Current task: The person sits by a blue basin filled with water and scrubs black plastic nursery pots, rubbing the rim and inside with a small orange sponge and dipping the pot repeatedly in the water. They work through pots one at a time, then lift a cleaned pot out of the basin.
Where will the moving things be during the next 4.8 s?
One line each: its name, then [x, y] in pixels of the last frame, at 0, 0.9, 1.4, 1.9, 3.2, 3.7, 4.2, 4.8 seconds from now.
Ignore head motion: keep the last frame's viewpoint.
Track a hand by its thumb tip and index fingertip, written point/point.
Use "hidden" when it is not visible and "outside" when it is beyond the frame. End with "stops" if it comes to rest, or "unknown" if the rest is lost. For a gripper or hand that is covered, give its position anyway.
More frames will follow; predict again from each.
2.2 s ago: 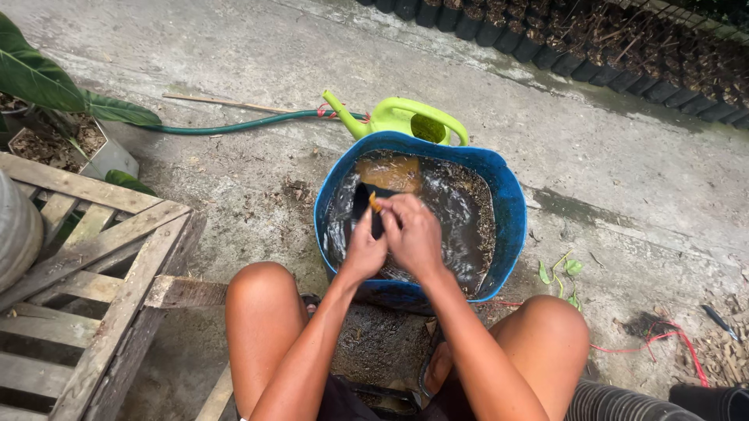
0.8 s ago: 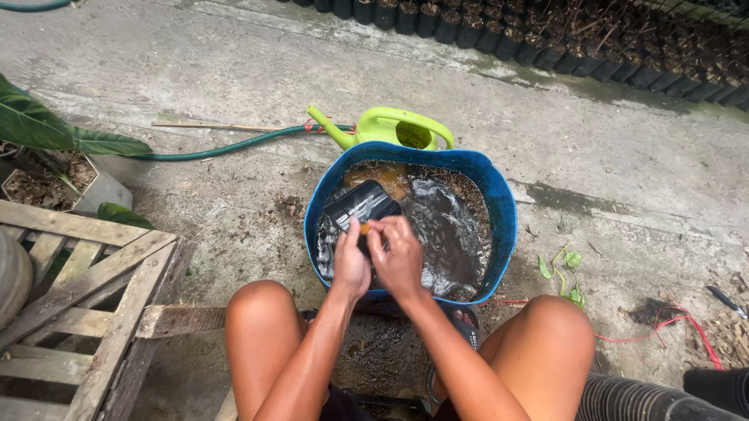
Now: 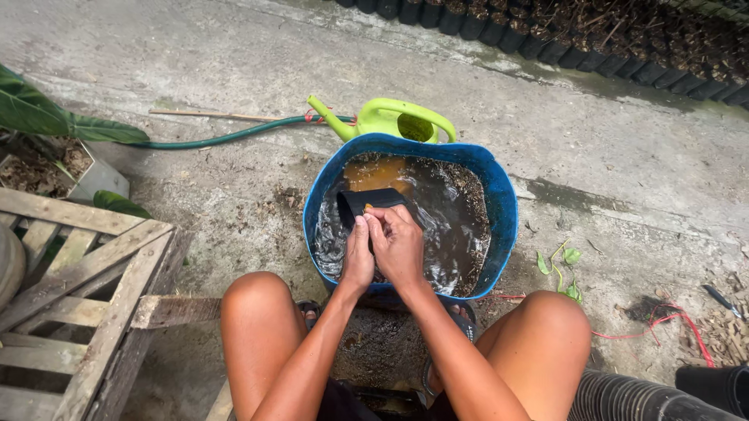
black plastic nursery pot: [369, 206] [369, 216] [365, 215] [355, 205] [383, 221] [365, 223] [367, 225] [357, 219]
small orange sponge: [369, 208] [370, 216] [370, 220] hidden [402, 193] [408, 201] [395, 194] [406, 192]
left hand: [364, 217]/[386, 211] [390, 239]/[386, 223] [386, 244]/[384, 225] [364, 225]/[358, 203] [381, 241]/[366, 196] [330, 206]/[338, 202] [325, 208]/[333, 197] [334, 215]/[336, 200]
right hand: [375, 212]/[376, 207] [382, 224]/[383, 219] [373, 229]/[371, 225] [417, 246]/[413, 244] [409, 196]/[410, 195] [413, 202]/[405, 199] [398, 201]/[393, 194] [410, 193]/[403, 183]

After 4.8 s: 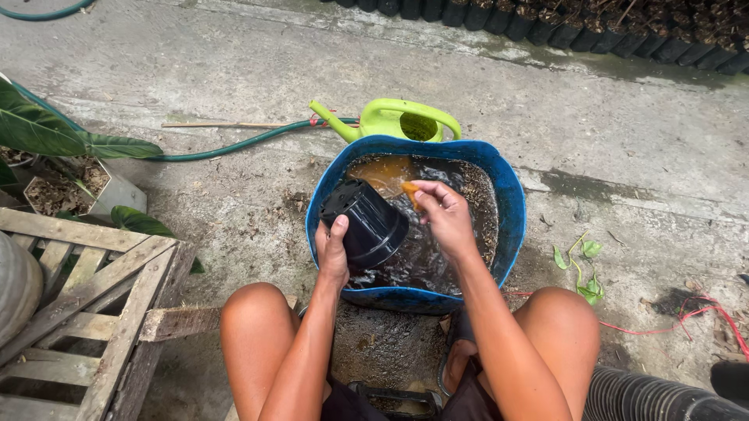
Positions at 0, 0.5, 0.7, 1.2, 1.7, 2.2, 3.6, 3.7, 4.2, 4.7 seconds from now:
black plastic nursery pot: [364, 222] [360, 227] [350, 224] [344, 216] [350, 217] [350, 217] [363, 226] [364, 227] [384, 233] [372, 247]
small orange sponge: [412, 193] [396, 208] [392, 213] [407, 216] [396, 217] [402, 211] hidden hidden hidden hidden
left hand: [341, 219]/[343, 204] [343, 230]/[336, 205] [337, 224]/[328, 204] [328, 218]/[319, 201] [337, 218]/[325, 202] [338, 218]/[326, 202] [380, 236]/[332, 204] [383, 236]/[329, 201] [408, 243]/[363, 200] [379, 220]/[335, 219]
right hand: [415, 194]/[409, 185] [403, 211]/[400, 205] [397, 224]/[395, 217] [415, 223]/[410, 217] [405, 224]/[402, 217] [409, 218]/[408, 213] [413, 250]/[411, 246] [415, 249]/[415, 247] [395, 199]/[404, 223] [403, 268]/[391, 203]

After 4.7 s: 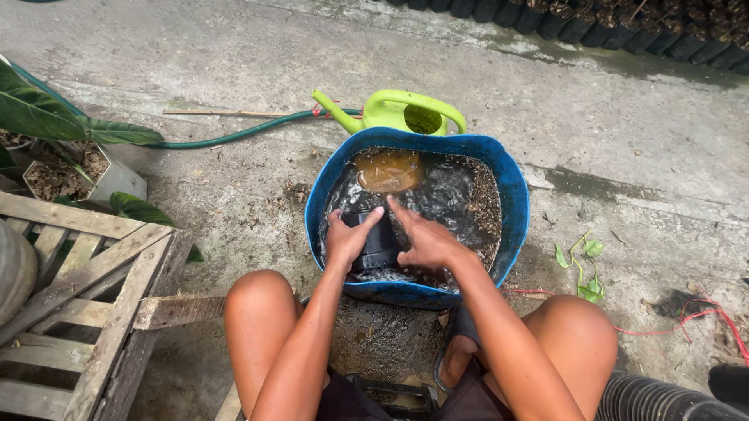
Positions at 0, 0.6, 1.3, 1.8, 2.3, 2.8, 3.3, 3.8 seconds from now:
black plastic nursery pot: [372, 240] [384, 233] [384, 244] [376, 225] [392, 189] [399, 181] [402, 192] [427, 186]
left hand: [380, 213]/[336, 211] [368, 211]/[351, 216] [354, 254]/[351, 244] [356, 240]/[344, 210] [369, 227]/[360, 195] [373, 201]/[368, 190] stops
right hand: [403, 262]/[393, 196] [391, 270]/[409, 223] [400, 241]/[403, 249] [395, 216]/[406, 189] [411, 218]/[423, 172] [416, 211]/[444, 170] [458, 184]/[440, 193] [429, 202]/[465, 165]

